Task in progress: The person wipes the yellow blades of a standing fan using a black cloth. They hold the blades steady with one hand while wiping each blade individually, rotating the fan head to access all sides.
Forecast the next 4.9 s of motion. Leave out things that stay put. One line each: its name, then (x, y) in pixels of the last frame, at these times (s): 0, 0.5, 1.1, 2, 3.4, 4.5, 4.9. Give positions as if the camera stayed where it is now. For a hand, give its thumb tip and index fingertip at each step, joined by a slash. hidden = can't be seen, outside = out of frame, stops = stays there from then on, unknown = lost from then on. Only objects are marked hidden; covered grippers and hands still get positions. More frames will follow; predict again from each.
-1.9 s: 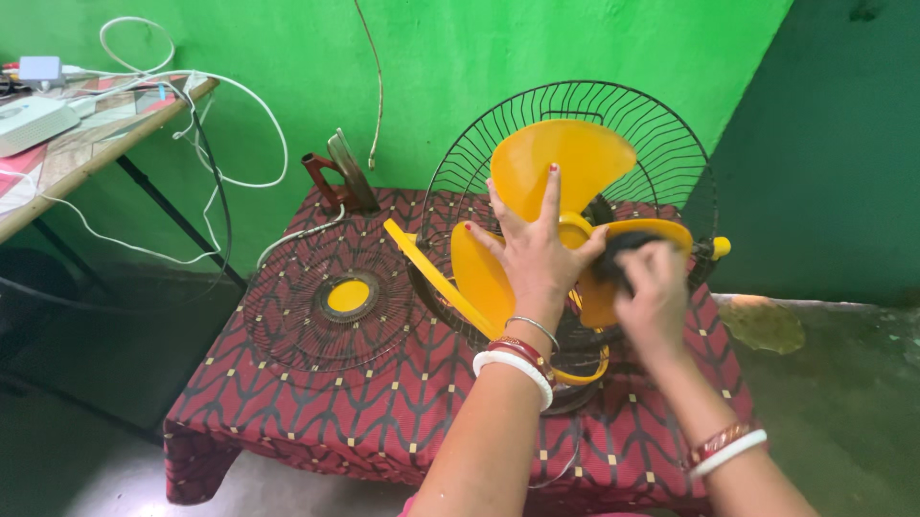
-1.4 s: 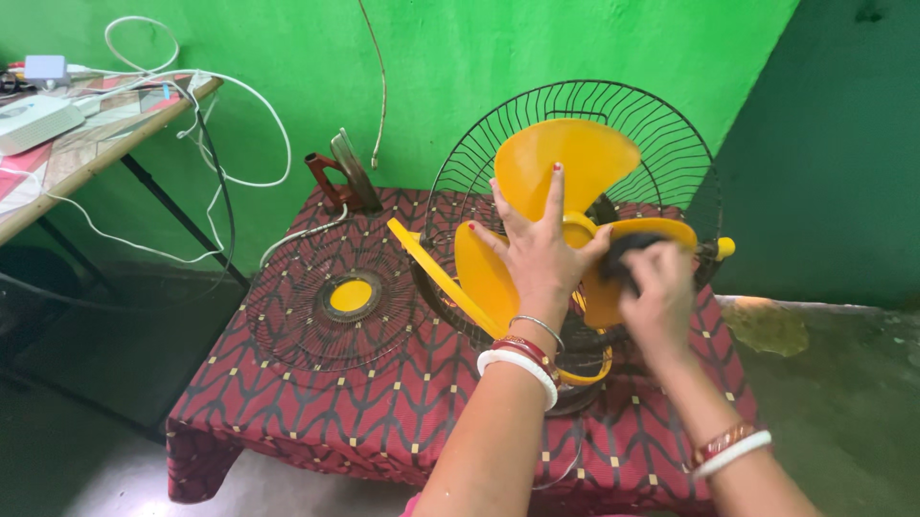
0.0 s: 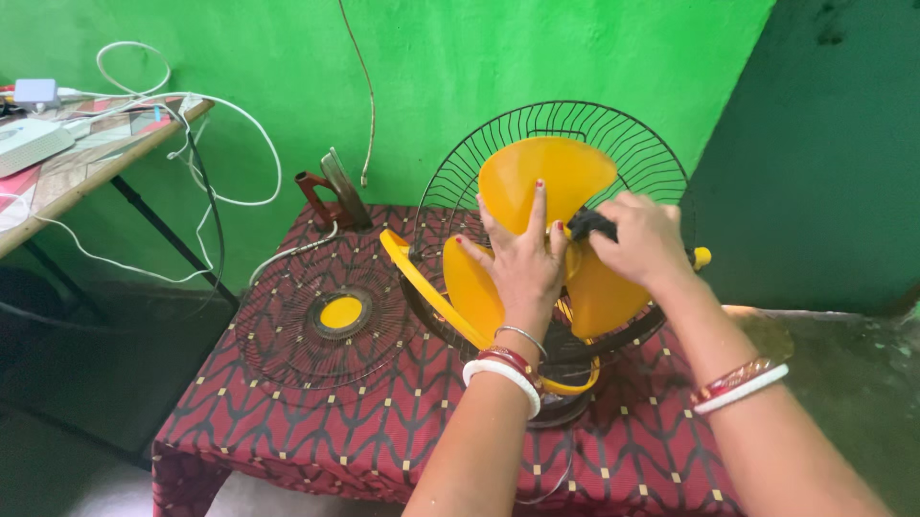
black cloth: (591, 224) (610, 332) (619, 352) (591, 372) (608, 367) (618, 364) (626, 295)
left hand: (561, 225)/(541, 178) (601, 235)/(560, 162) (576, 214)/(543, 174) (585, 214)/(524, 166) (572, 219)/(518, 173) stops
right hand: (596, 232)/(602, 218) (606, 296)/(591, 287) (618, 310)/(592, 311) (602, 308)/(569, 301) (608, 305)/(584, 307) (608, 311)/(585, 313) (630, 285)/(640, 277)

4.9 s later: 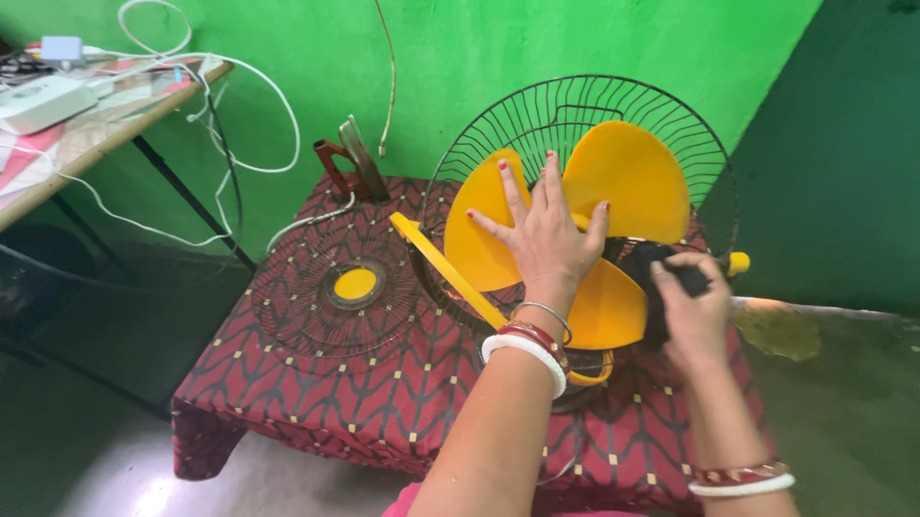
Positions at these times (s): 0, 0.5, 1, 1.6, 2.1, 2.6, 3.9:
black cloth: (654, 287) (679, 331) (650, 340) (651, 336) (637, 348) (637, 329) (656, 316)
right hand: (659, 276)/(670, 268) (671, 331)/(666, 298) (644, 310)/(624, 304) (642, 302)/(623, 304) (631, 308)/(603, 309) (626, 299)/(610, 302) (651, 284)/(632, 284)

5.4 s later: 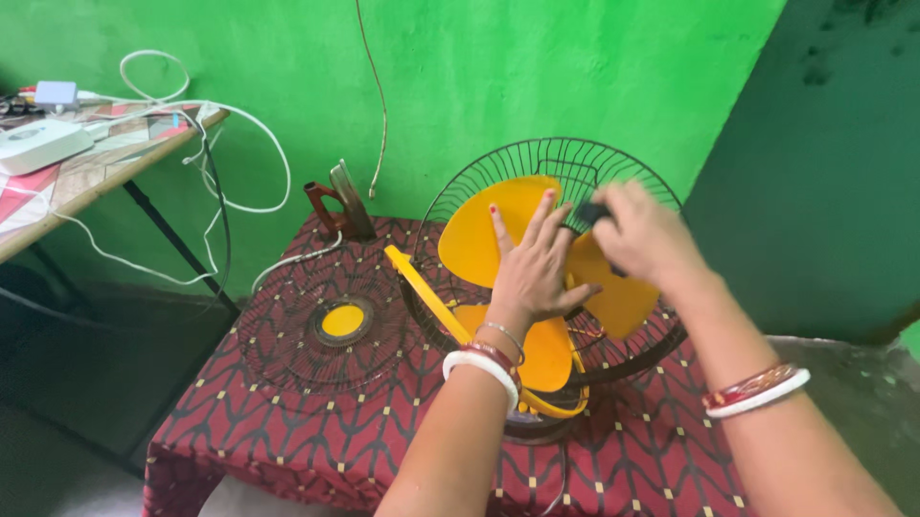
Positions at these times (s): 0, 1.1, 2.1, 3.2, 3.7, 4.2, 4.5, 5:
black cloth: (591, 215) (616, 358) (617, 363) (629, 366) (585, 390) (625, 377) (600, 386) (590, 384)
yellow three-blade fan rotor: (546, 273) (538, 272) (537, 271) (536, 269) (529, 271) stops
left hand: (599, 290)/(571, 233) (566, 253)/(551, 185) (562, 249)/(544, 182) (557, 246)/(523, 181) (554, 251)/(532, 183) (550, 247)/(513, 183) (549, 252)/(527, 184) (553, 251)/(533, 184)
right hand: (603, 218)/(602, 200) (610, 323)/(591, 329) (591, 315)/(572, 322) (632, 316)/(600, 310) (584, 327)/(553, 327) (632, 329)/(605, 317) (587, 323)/(564, 327) (572, 318)/(551, 323)

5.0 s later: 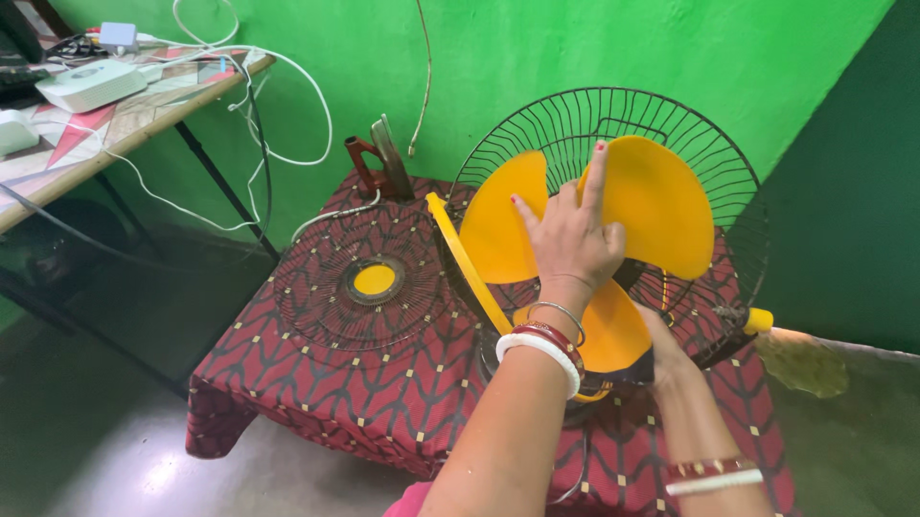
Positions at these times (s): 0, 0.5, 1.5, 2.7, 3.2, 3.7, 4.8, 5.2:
black cloth: (632, 371) (657, 366) (616, 380) (641, 370) (633, 365) (646, 374) (652, 371) (627, 366)
left hand: (610, 224)/(597, 146) (604, 218)/(579, 141) (611, 225)/(600, 144) (611, 223)/(605, 144) (617, 229)/(631, 148) (619, 225)/(621, 144) (617, 227)/(617, 146) (622, 231)/(635, 152)
right hand: (620, 299)/(596, 302) (650, 294)/(622, 291) (586, 335)/(578, 319) (647, 317)/(621, 307) (607, 289)/(587, 293) (640, 311)/(612, 310) (649, 312)/(616, 312) (606, 284)/(585, 291)

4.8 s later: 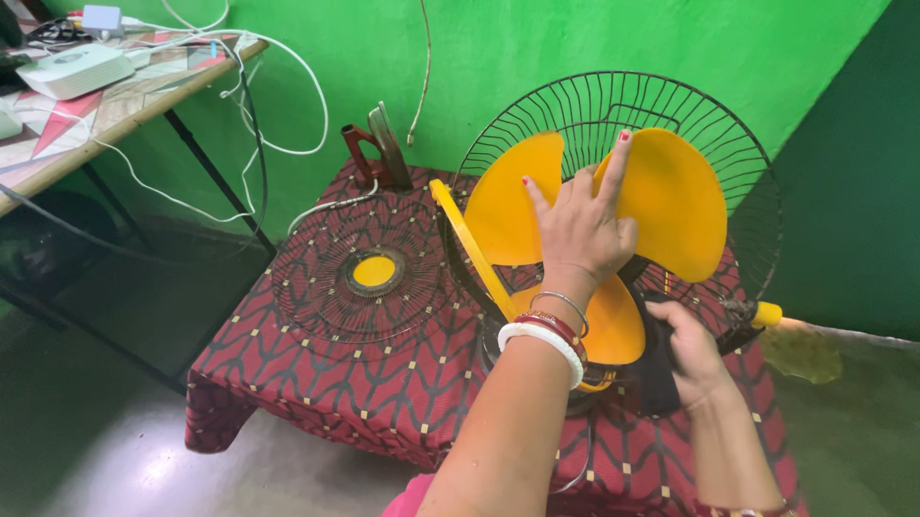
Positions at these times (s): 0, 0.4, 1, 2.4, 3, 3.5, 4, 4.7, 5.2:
black cloth: (655, 365) (628, 359) (651, 373) (638, 370) (640, 376) (632, 372) (626, 378) (640, 348) (622, 356)
left hand: (623, 219)/(625, 135) (627, 224)/(643, 142) (626, 215)/(622, 133) (628, 215)/(625, 133) (629, 218)/(623, 134) (628, 219)/(634, 137) (626, 218)/(632, 136) (626, 225)/(646, 141) (629, 228)/(656, 146)
right hand: (653, 306)/(619, 305) (607, 277)/(586, 284) (655, 369)/(647, 320) (634, 289)/(605, 290) (656, 299)/(623, 293) (627, 288)/(605, 289) (606, 275)/(581, 273) (630, 290)/(603, 286) (601, 285)/(577, 285)

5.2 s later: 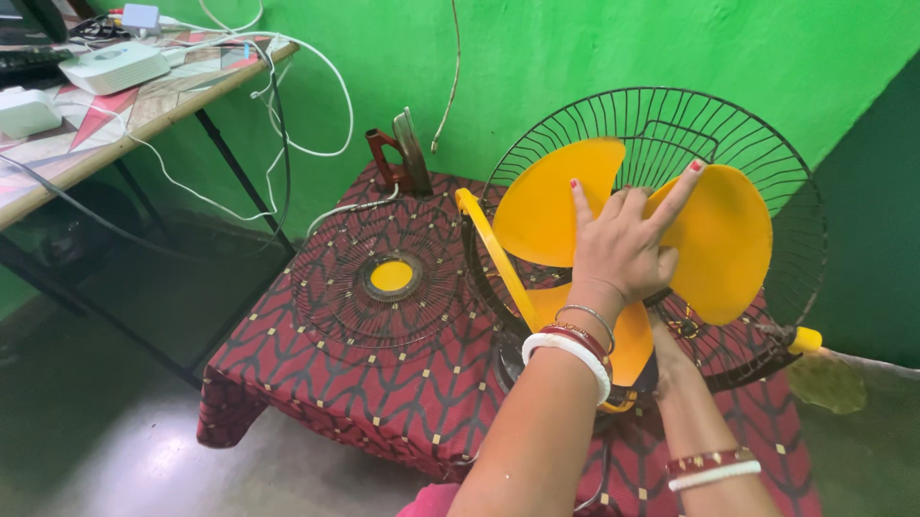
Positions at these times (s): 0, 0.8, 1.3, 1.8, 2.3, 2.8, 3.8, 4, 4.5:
black cloth: (645, 376) (659, 380) (671, 394) (696, 368) (704, 379) (703, 398) (692, 368) (680, 374) (676, 405)
left hand: (662, 247)/(696, 166) (667, 247)/(696, 165) (663, 231)/(668, 149) (652, 222)/(641, 141) (652, 224)/(629, 143) (648, 227)/(626, 146) (653, 230)/(644, 150) (657, 229)/(657, 148) (650, 227)/(635, 145)
right hand: (626, 303)/(601, 301) (640, 303)/(619, 309) (683, 316)/(642, 313) (672, 292)/(641, 296) (712, 311)/(677, 300) (718, 333)/(684, 328) (656, 296)/(633, 299) (648, 300)/(627, 298) (691, 326)/(654, 318)

